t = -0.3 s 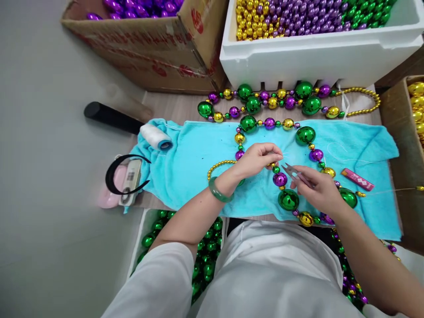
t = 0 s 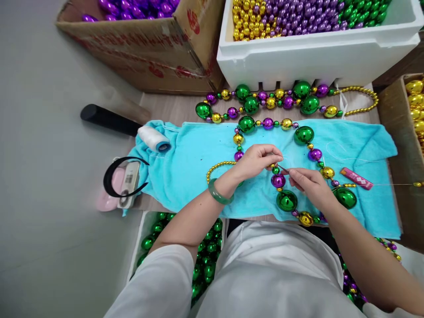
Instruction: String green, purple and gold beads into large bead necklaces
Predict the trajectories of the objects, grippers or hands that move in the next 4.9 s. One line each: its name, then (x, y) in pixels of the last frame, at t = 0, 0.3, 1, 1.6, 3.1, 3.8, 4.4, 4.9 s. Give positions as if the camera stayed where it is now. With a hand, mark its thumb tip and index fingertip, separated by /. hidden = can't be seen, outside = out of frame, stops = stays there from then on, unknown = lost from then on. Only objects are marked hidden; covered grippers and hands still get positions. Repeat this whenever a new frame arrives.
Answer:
pink thread snips: (288, 171) (286, 171) (286, 171) (286, 167) (377, 149) stops
pink lighter: (356, 178) (356, 178) (356, 178) (356, 178) (320, 154) (285, 158) (277, 162) (276, 163)
left hand: (282, 159)/(281, 161) (283, 159)/(283, 161) (284, 158)/(283, 159) (283, 156)/(281, 158) (272, 165)/(278, 163) (267, 171)/(271, 164) (267, 171)/(267, 168) (267, 171)/(266, 169)
right hand: (288, 172)/(286, 183) (285, 170)/(283, 177) (284, 169)/(283, 176) (288, 169)/(284, 175) (314, 154)/(315, 150) (279, 155)/(280, 165) (269, 158)/(277, 167) (268, 160)/(277, 169)

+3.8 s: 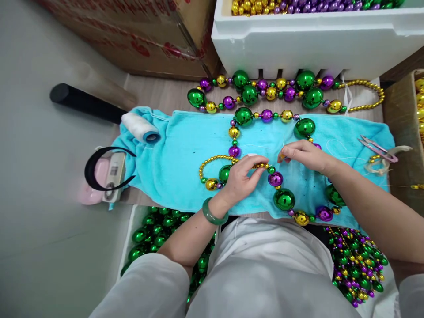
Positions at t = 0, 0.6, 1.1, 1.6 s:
pink lighter: (284, 156) (275, 160) stops
right hand: (278, 152)/(278, 163) (267, 155)/(274, 165) (265, 157)/(275, 166) (266, 158)/(274, 166)

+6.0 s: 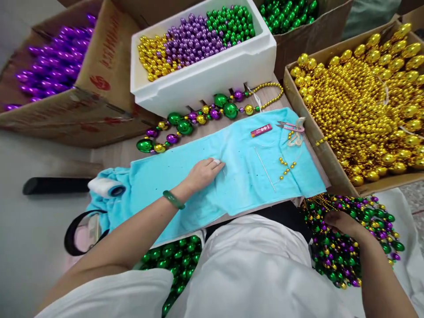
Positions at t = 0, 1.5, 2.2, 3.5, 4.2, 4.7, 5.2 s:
long beading needle with white thread: (265, 169) (265, 169) (265, 169) hidden hidden (214, 156) (220, 170)
left hand: (218, 170)/(225, 167) (259, 145)/(261, 146) (191, 147)/(191, 149) (216, 168)/(221, 169) (185, 164)/(189, 165) (197, 169)/(199, 167) (208, 173)/(217, 169)
right hand: (321, 210)/(326, 219) (289, 198)/(287, 192) (273, 170)/(273, 172) (220, 172)/(224, 170) (223, 168)/(228, 161) (207, 170)/(217, 171) (229, 175)/(232, 178)

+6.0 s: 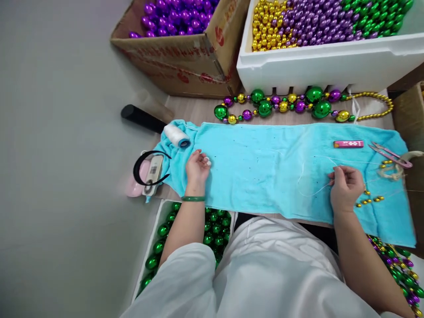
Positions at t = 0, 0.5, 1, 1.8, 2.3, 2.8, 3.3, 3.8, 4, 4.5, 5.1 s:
long beading needle with white thread: (201, 155) (195, 123) (202, 131) (306, 163) (308, 164) (299, 160) (282, 163) (282, 161) (282, 160) (295, 164) (297, 165)
left hand: (202, 152)/(202, 153) (200, 128)/(199, 129) (210, 128)/(208, 127) (306, 171)/(304, 169) (307, 173)/(305, 170) (300, 167)/(297, 165) (299, 161)/(296, 161) (302, 163)/(299, 165) (295, 158)/(297, 159) (300, 165)/(306, 162) (302, 168)/(307, 167)
right hand: (337, 168)/(338, 170) (337, 136)/(340, 137) unknown

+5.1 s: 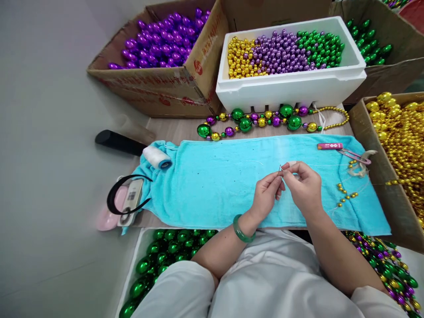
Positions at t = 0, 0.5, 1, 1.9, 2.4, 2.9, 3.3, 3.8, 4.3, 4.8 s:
long beading needle with white thread: (278, 174) (279, 174) (280, 175) (273, 178) (261, 179) (269, 180) stops
left hand: (282, 176)/(288, 175) (283, 177)/(288, 175) (284, 177)/(288, 175) (277, 182)/(285, 178) (277, 177)/(277, 178) (249, 164)/(248, 162) (263, 166)/(263, 168) (334, 209)/(332, 205) (328, 202)/(321, 198) (333, 200)/(325, 198)
right hand: (286, 174)/(285, 176) (287, 175)/(286, 177) (287, 174)/(286, 177) (319, 154)/(318, 156) (290, 178)/(284, 172) (288, 181)/(284, 176) (291, 185)/(285, 174) (343, 227)/(333, 223) (356, 247)/(354, 244) outside

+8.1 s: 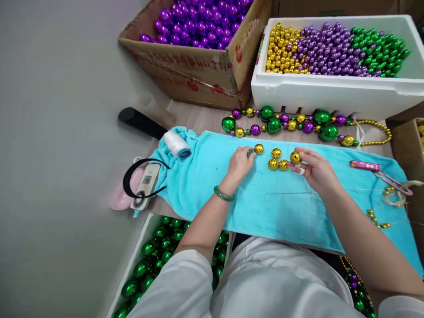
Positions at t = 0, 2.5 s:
large gold bead: (259, 149) (266, 165)
left hand: (256, 156)/(253, 149) (275, 171)/(275, 159)

